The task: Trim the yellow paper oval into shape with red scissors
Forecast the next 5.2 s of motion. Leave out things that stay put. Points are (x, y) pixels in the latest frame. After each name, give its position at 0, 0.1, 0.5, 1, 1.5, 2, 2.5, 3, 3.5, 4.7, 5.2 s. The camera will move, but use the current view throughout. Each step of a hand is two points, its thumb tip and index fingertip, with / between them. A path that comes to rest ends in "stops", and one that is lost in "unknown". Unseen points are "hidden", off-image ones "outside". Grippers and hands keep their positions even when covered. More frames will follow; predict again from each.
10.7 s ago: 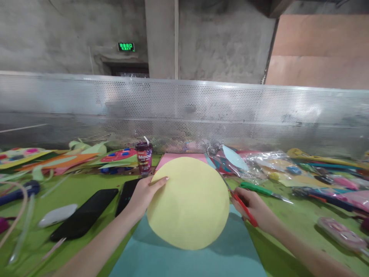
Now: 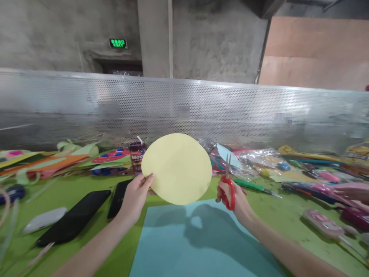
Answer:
red-handled scissors: (228, 185) (225, 185) (220, 189) stops
right hand: (218, 181)/(221, 190) (217, 184)/(220, 191) (215, 191)/(216, 200) (214, 192)/(214, 198) (214, 192)/(216, 201) stops

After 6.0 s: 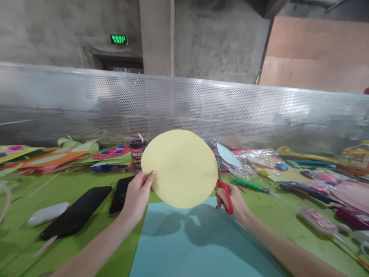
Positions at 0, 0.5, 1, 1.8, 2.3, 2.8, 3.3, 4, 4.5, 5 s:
yellow paper oval: (179, 168) (180, 168) (180, 169) (181, 170) (180, 170) (189, 192) (185, 228) (178, 197) stops
red-handled scissors: (222, 187) (221, 188) (221, 188) (222, 186) (223, 185) (233, 175) (223, 183) (224, 185) (222, 189) (221, 190)
left hand: (155, 173)/(157, 170) (156, 173)/(158, 172) (156, 173)/(158, 171) (156, 173)/(158, 174) (156, 173)/(157, 170) (164, 176)/(167, 174) (174, 188)/(176, 181) (161, 177)/(164, 176) stops
right hand: (215, 189)/(216, 194) (214, 189)/(216, 197) (214, 188)/(218, 198) (216, 187)/(216, 194) (216, 187)/(218, 195) (226, 172)/(223, 179) (213, 188)/(218, 188) (221, 190)/(223, 192) (218, 194)/(221, 197) (218, 193)/(221, 198)

